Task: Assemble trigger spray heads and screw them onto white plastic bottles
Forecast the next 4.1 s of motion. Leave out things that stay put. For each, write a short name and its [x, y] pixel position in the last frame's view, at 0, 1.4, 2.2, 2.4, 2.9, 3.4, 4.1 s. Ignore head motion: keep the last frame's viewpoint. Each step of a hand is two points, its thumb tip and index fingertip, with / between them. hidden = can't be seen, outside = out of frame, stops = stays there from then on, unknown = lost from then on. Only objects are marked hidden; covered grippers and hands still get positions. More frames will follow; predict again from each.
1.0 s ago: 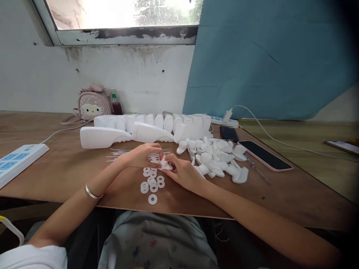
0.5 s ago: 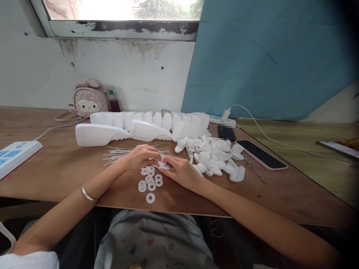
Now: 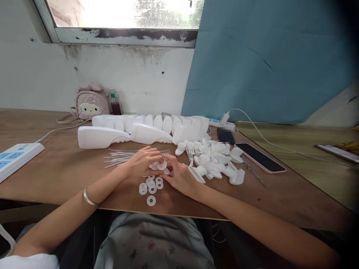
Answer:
thin white dip tube: hidden [123, 161] [141, 122] [144, 124] [145, 125] [139, 123] [151, 124]
left hand: [164, 173]/[161, 165] [134, 162]/[132, 158] [153, 143]/[151, 142] [153, 143]/[151, 142] [153, 142]/[151, 139] [154, 144]/[148, 142] [157, 150]/[154, 145]

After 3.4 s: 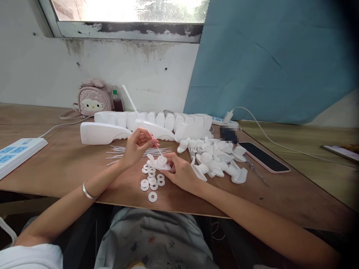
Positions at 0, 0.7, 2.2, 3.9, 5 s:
white trigger spray head: [159, 163] [160, 163] [161, 163] [204, 128] [196, 133]
thin white dip tube: [141, 120] [154, 120] [193, 125] [169, 103] [164, 123]
white plastic bottle: [103, 133] [103, 133] [103, 133] [92, 105] [118, 116]
left hand: [157, 141]/[150, 138] [160, 147]/[156, 142] [167, 155]/[168, 152] [71, 101]/[78, 105] [92, 105]/[92, 111]
right hand: [163, 171]/[164, 158] [163, 170]/[164, 158] [161, 170]/[163, 161] [205, 130]/[204, 122] [196, 135]/[196, 124]

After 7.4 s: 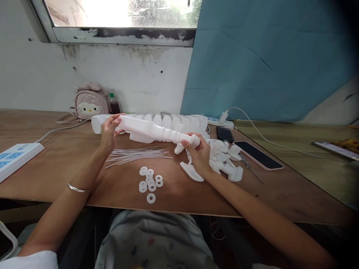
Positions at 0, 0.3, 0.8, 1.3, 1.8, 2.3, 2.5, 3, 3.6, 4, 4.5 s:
white trigger spray head: [188, 143] [187, 154] [185, 151] [184, 145] [183, 143] [178, 154] [170, 148] hidden hidden hidden hidden
white plastic bottle: [146, 129] [144, 130] [143, 127] [139, 127] [139, 126] [112, 138] [116, 147] hidden hidden hidden hidden
left hand: [120, 118]/[123, 117] [124, 120]/[122, 118] [121, 120]/[124, 115] [118, 118]/[120, 115] [118, 116]/[120, 115] [171, 147]/[187, 138] [158, 145]/[164, 141] unknown
right hand: [183, 141]/[186, 136] [176, 154]/[179, 146] [186, 139]/[178, 139] [177, 147]/[177, 143] [184, 138]/[175, 151] [176, 148]/[172, 166] [181, 147]/[166, 165] [173, 152]/[165, 170] [166, 159]/[162, 169] [164, 162]/[161, 173] [167, 160]/[165, 168]

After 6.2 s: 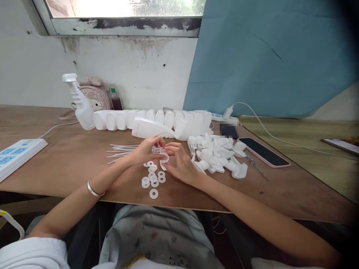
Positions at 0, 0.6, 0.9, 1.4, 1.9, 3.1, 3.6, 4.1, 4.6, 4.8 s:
thin white dip tube: hidden hidden hidden hidden [135, 145] [136, 115] [154, 114] [154, 116] stops
left hand: [167, 157]/[164, 150] [165, 160]/[162, 156] [164, 158]/[163, 156] [165, 161]/[164, 154] [155, 149]/[155, 146] [160, 140]/[160, 133] [161, 142]/[158, 141] stops
right hand: [165, 162]/[165, 150] [165, 160]/[168, 160] [166, 159]/[167, 158] [166, 160]/[168, 153] [166, 161]/[168, 150] [163, 163]/[161, 152] stops

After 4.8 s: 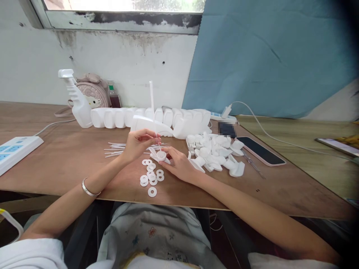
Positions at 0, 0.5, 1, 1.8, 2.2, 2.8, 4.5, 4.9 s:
white trigger spray head: [159, 156] [159, 156] [160, 156] [162, 158] [165, 151] [178, 144] [180, 143] [184, 148]
thin white dip tube: [153, 115] [158, 116] [176, 113] [171, 126] [149, 105] [137, 129] hidden hidden
white plastic bottle: [98, 117] [98, 117] [98, 117] [98, 117] [98, 117] [98, 117] [136, 122] [137, 124]
left hand: [160, 140]/[157, 139] [160, 141]/[158, 139] [166, 152]/[163, 146] [165, 153]/[163, 150] [157, 139]/[157, 131] [101, 118]/[93, 117] [110, 106]/[112, 114] unknown
right hand: [162, 162]/[159, 152] [161, 162]/[159, 152] [159, 162]/[160, 151] [160, 160]/[161, 150] [164, 154]/[168, 145] [176, 143]/[176, 139] [176, 145]/[176, 140] [178, 140]/[181, 135]

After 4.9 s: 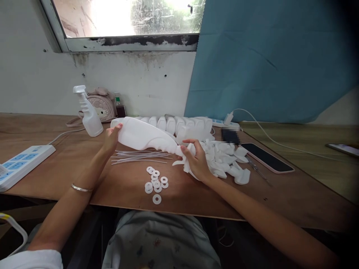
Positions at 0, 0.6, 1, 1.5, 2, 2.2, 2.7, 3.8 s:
white trigger spray head: [187, 155] [185, 153] [184, 163] [174, 149] [180, 151] [181, 152] [173, 160] [66, 99]
white plastic bottle: [142, 133] [143, 135] [142, 137] [133, 130] [137, 134] [138, 133] [118, 142] [86, 137]
right hand: [181, 148]/[184, 143] [176, 153]/[181, 144] [178, 150]/[179, 159] [178, 161]/[174, 142] [183, 142]/[182, 155] [184, 141]/[182, 154] [176, 153]/[176, 165] [172, 158]/[169, 163]

